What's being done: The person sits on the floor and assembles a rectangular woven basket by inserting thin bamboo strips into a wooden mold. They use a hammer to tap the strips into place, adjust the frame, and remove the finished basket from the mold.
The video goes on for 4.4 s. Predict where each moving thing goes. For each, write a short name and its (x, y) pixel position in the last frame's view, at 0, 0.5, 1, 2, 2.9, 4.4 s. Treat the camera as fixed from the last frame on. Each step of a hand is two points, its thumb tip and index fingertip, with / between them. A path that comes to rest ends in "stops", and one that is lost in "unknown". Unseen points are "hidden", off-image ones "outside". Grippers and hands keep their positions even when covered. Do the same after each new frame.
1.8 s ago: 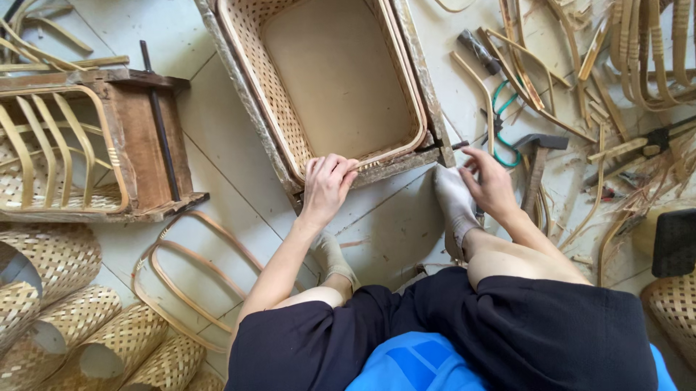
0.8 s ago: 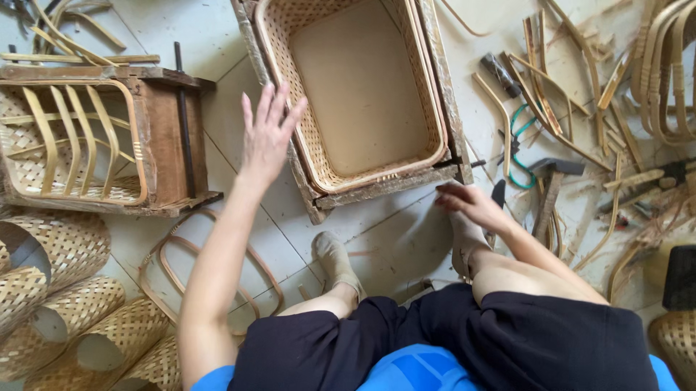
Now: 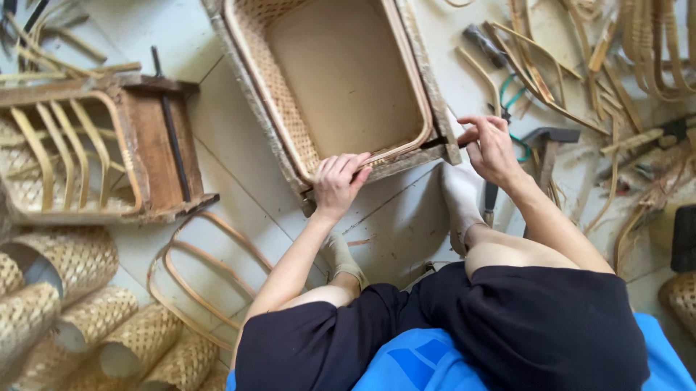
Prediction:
rectangular woven bamboo basket: (328, 76) (329, 68) (322, 75) (311, 81) (318, 61) outside
worn wooden box mold: (335, 93) (335, 93) (326, 90) (319, 105) stops
left hand: (370, 170)/(365, 157) (367, 173)/(363, 157) (367, 176)/(363, 167) (275, 140)/(241, 106) (265, 123)/(223, 76) (129, 77)/(83, 37)
right hand: (475, 146)/(462, 120) (454, 160)/(451, 131) (439, 173)/(449, 131) (403, 92)/(390, 25) (422, 63)/outside (370, 17)/outside

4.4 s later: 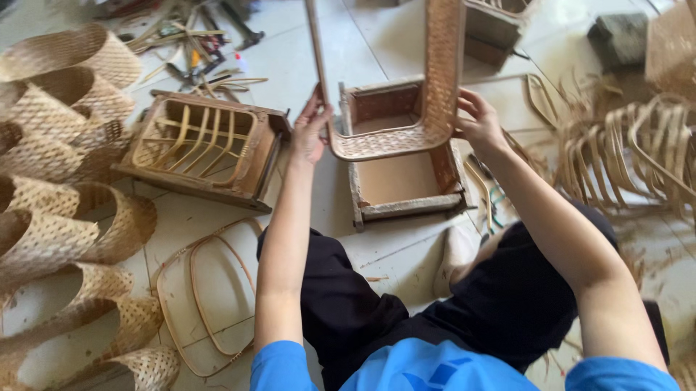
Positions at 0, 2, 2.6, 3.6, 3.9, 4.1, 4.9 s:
left hand: (329, 112)/(321, 93) (327, 96)/(332, 89) (354, 82)/(359, 75) (387, 225)/(365, 210) (381, 218)/(364, 214) (381, 220)/(363, 217) (383, 232)/(368, 220)

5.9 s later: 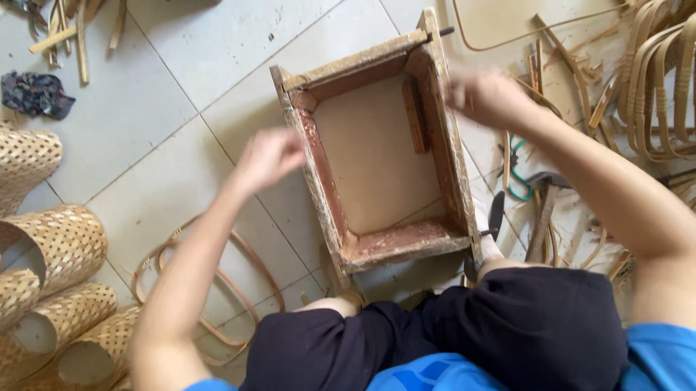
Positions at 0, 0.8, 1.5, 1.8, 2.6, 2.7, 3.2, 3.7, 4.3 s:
worn wooden box mold: (377, 157) (373, 151) (367, 155) stops
flat brown wooden slat: (415, 115) (415, 115) (415, 115) (415, 115) (415, 115) (398, 94) (368, 166) stops
left hand: (306, 157)/(305, 143) (379, 70)/(383, 43) (370, 73)/(382, 49) (368, 75)/(382, 52) (369, 68)/(378, 47) (369, 73)/(378, 46) (372, 74)/(386, 45) (366, 76)/(381, 46) (310, 52)/(281, 23)
right hand: (444, 115)/(449, 105) (430, 83)/(440, 25) (422, 86)/(428, 28) (423, 87)/(429, 30) (379, 108)/(381, 101) (384, 124)/(384, 117) (386, 143)/(375, 121) (417, 100)/(428, 54) (417, 101)/(429, 48)

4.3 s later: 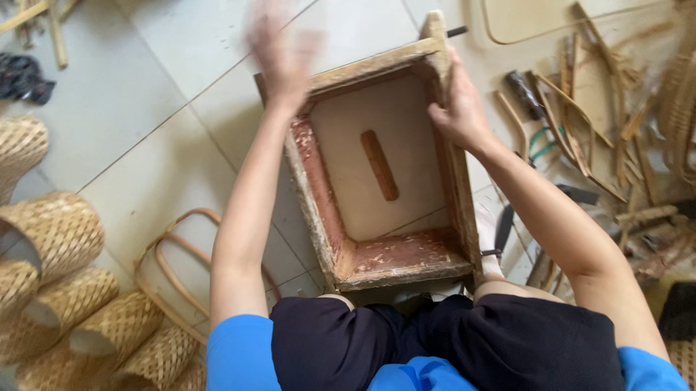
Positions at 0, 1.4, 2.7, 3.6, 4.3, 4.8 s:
worn wooden box mold: (378, 168) (383, 177) (383, 188) (385, 183) (372, 166) (375, 178)
left hand: (320, 49)/(287, 13) (270, 88)/(252, 87) (265, 90)/(239, 86) (265, 88)/(239, 85) (269, 85)/(244, 80) (276, 89)/(243, 80)
right hand: (438, 106)/(457, 47) (468, 50)/(448, 43) (453, 60)/(441, 55) (457, 52)/(445, 53) (440, 29)/(439, 33) (435, 31)/(440, 18)

